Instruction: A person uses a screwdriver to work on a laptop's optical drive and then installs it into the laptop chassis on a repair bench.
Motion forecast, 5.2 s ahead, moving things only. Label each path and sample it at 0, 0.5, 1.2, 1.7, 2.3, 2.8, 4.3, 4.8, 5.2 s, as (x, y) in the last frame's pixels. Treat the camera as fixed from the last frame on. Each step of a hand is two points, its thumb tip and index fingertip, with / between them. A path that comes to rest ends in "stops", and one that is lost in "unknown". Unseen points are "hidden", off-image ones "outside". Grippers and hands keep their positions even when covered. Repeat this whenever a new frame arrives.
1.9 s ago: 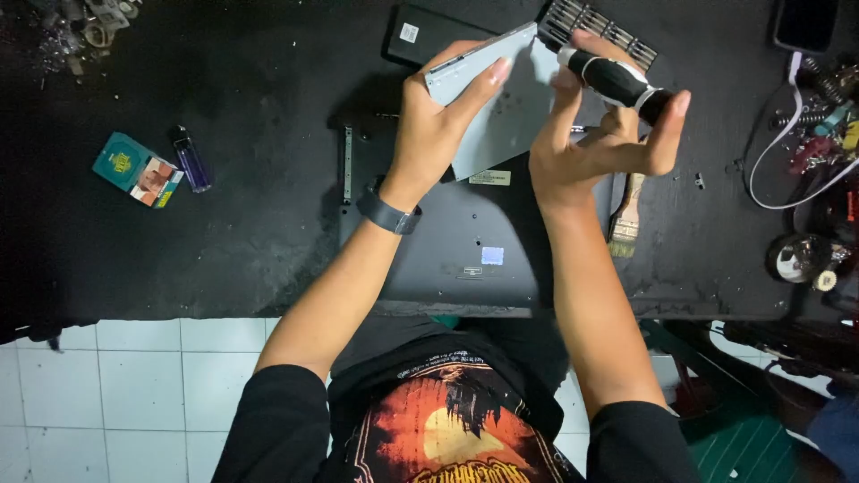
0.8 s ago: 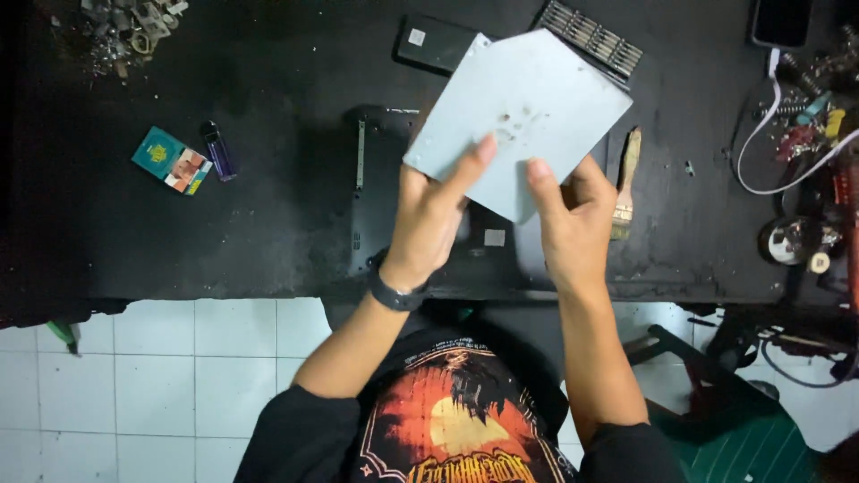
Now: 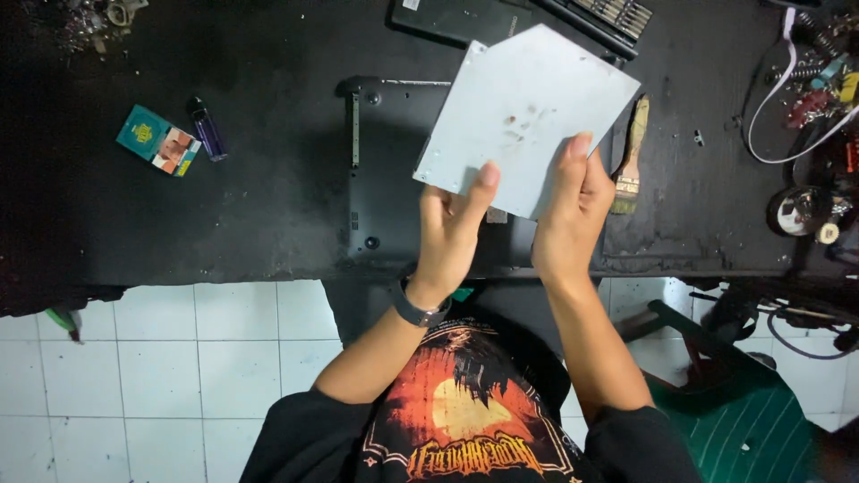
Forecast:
silver optical drive: (525, 121) (497, 201) (504, 203) (511, 213) (485, 210) (482, 198) (445, 161) stops
black and white screwdriver: hidden (597, 99) (567, 162) (580, 172) (556, 164) (552, 147) outside stops
left hand: (507, 169)/(500, 166) (490, 205)/(491, 185) (459, 181)/(462, 155) (472, 192)/(464, 175) (462, 187)/(452, 165) (460, 162)/(442, 135) (431, 138)/(413, 150) (429, 139)/(396, 137) (427, 138)/(398, 138)
right hand: (583, 152)/(540, 159) (546, 178)/(519, 147) (572, 203)/(569, 238) (583, 220)/(570, 257) (545, 216)/(526, 233) (522, 190)/(509, 201) outside outside outside

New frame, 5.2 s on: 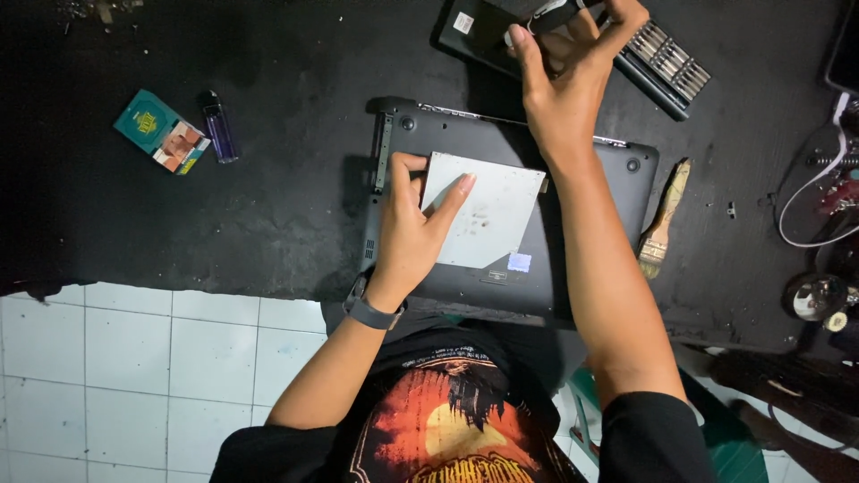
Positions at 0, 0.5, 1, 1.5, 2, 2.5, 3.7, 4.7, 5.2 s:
silver optical drive: (482, 209) (483, 206) (487, 210) (531, 202) (547, 194) (508, 231) stops
black and white screwdriver: (553, 13) (554, 15) (572, 31) (651, 113) (676, 117) (608, 137) (606, 144) stops
left hand: (467, 186)/(434, 177) (469, 188)/(441, 168) (445, 182)/(455, 189) (499, 169)/(524, 144) (529, 141)/(574, 145) (478, 179)/(523, 171) (487, 181)/(534, 177) stops
right hand: (521, 26)/(587, 7) (524, 22)/(591, 7) (570, 29)/(743, 4) (638, 117)/(729, 92) (649, 123)/(765, 103) (583, 144)/(680, 96) (577, 148)/(683, 116) (569, 148)/(671, 117) (568, 147)/(669, 113)

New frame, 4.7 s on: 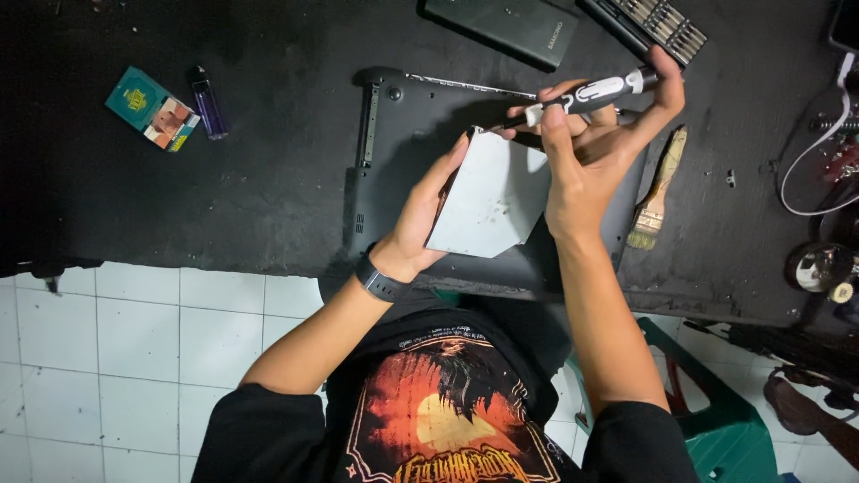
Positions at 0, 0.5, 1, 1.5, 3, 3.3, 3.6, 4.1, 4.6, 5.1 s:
silver optical drive: (493, 193) (491, 194) (492, 194) (491, 193) (486, 204) (493, 220) (500, 232) (503, 238) (511, 242) (517, 246)
black and white screwdriver: (581, 98) (578, 97) (577, 94) (577, 94) (555, 167) (558, 210) (579, 232) (597, 234) (615, 233) (618, 240)
left hand: (465, 140)/(516, 133) (464, 139)/(516, 134) (464, 143)/(516, 134) (463, 144)/(516, 134) (466, 151)/(495, 156) (477, 176)/(509, 174) (482, 189)/(508, 171) (487, 192)/(521, 173) (500, 196)/(538, 181) (506, 194)/(548, 184)
right hand: (548, 103)/(650, 62) (547, 101)/(647, 58) (551, 99)/(647, 56) (549, 98)/(647, 53) (512, 170)/(633, 163) (524, 204)/(628, 227) (532, 197)/(643, 264) (566, 205)/(659, 259) (578, 215)/(701, 245) (558, 217)/(703, 282)

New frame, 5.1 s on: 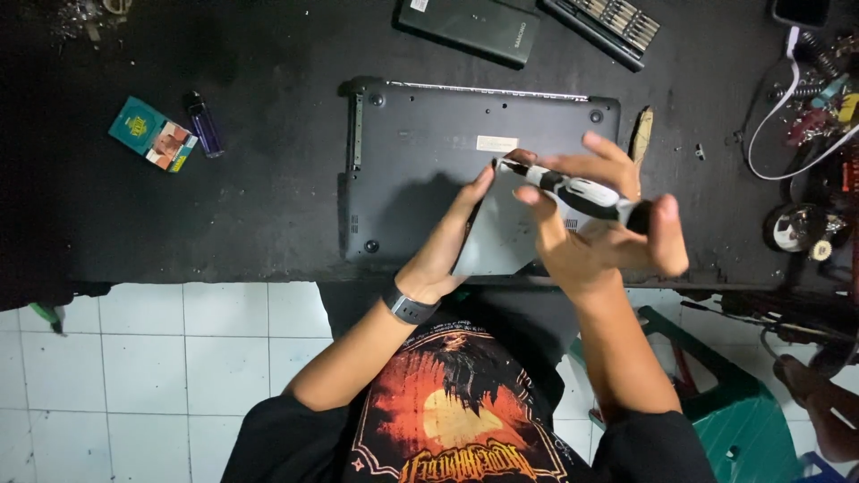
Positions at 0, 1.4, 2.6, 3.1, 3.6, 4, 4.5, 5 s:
silver optical drive: (501, 225) (497, 226) (492, 223) (493, 221) (490, 221) (501, 212) (507, 232) (514, 246)
black and white screwdriver: (577, 192) (580, 203) (579, 191) (570, 199) (571, 193) (607, 185) (669, 162) (603, 206)
left hand: (485, 177)/(524, 167) (484, 168)/(525, 152) (476, 177)/(516, 168) (508, 213)/(516, 144) (509, 207)/(517, 146) (481, 187)/(503, 141) (479, 218)/(510, 193) (503, 260)/(510, 213)
right hand: (527, 183)/(646, 211) (532, 186)/(673, 213) (542, 174)/(644, 207) (524, 183)/(627, 217) (524, 185)/(636, 207) (581, 170)/(702, 188) (645, 187)/(632, 153) (520, 236)/(518, 217)

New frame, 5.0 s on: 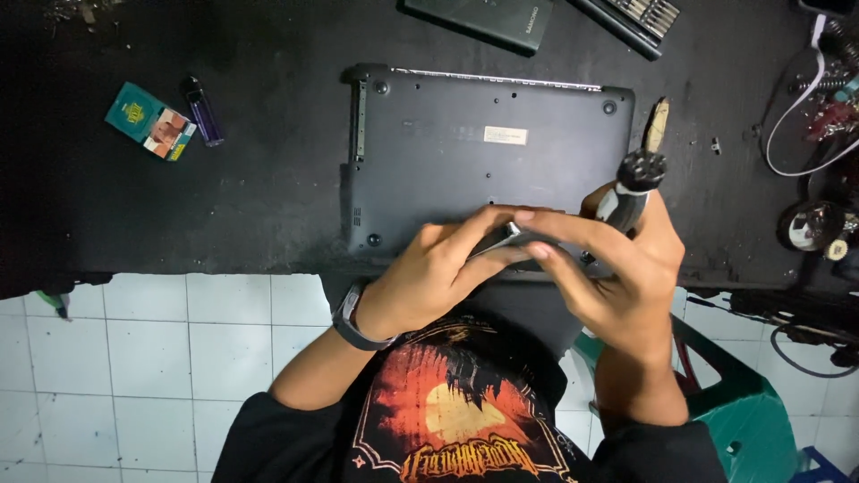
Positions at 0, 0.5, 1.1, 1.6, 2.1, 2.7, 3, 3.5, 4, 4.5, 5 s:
silver optical drive: (523, 246) (527, 246) (487, 197) (561, 182) (518, 212) (576, 195) (530, 204) (534, 103) (516, 100) (513, 100) (513, 130)
black and white screwdriver: (621, 207) (630, 197) (708, 144) (690, 154) stops
left hand: (512, 260)/(519, 210) (523, 281)/(536, 230) (436, 170)/(458, 138) (516, 150)/(506, 116) (386, 117)/(459, 41) (493, 181)/(551, 123) (532, 249)/(563, 115) (548, 128)/(544, 20) (510, 108)/(510, 18) (463, 34)/(566, 18) (470, 61)/(528, 60)
right hand: (531, 237)/(530, 216) (532, 235)/(538, 218) (692, 166)/(735, 106) (580, 205)/(601, 171) (566, 251)/(550, 224) (598, 215)/(606, 160) (546, 205)/(541, 184) (546, 167)/(565, 72) (570, 113)/(592, 57) (608, 107)/(588, 102) (648, 138)/(584, 107)

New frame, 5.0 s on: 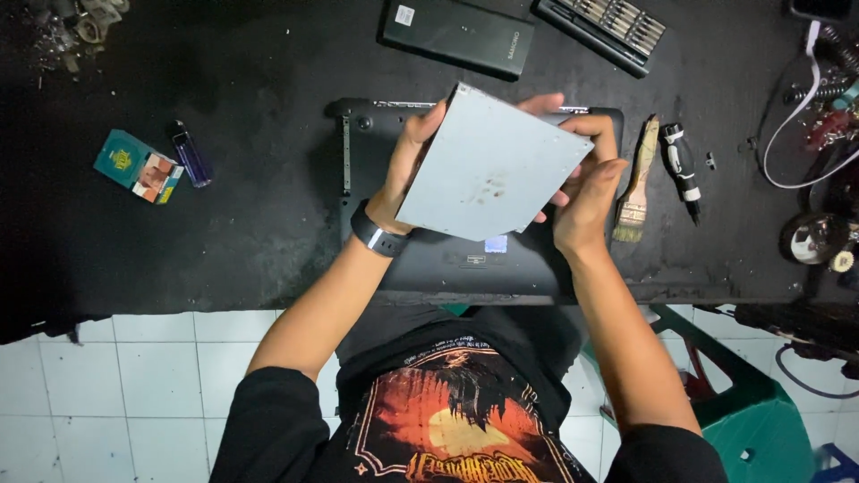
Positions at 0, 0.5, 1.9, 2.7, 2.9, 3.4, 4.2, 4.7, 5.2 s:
silver optical drive: (491, 164) (482, 156) (488, 146) (529, 122) (550, 118) (547, 117) (535, 118) (534, 117) (538, 82)
left hand: (440, 103)/(497, 103) (420, 94)/(533, 89) (432, 113)/(500, 44) (455, 89)/(500, 45) (489, 125)/(509, 136) (496, 136)/(518, 84) (471, 103)/(497, 79) (466, 103)/(483, 77) (501, 138)/(491, 85)
right hand: (631, 165)/(567, 130) (614, 169)/(559, 141) (529, 148)/(521, 177) (592, 123)/(554, 101) (607, 116)/(565, 88) (598, 116)/(557, 89) (597, 123)/(558, 94) (585, 130)/(572, 162) (566, 137)/(549, 152)

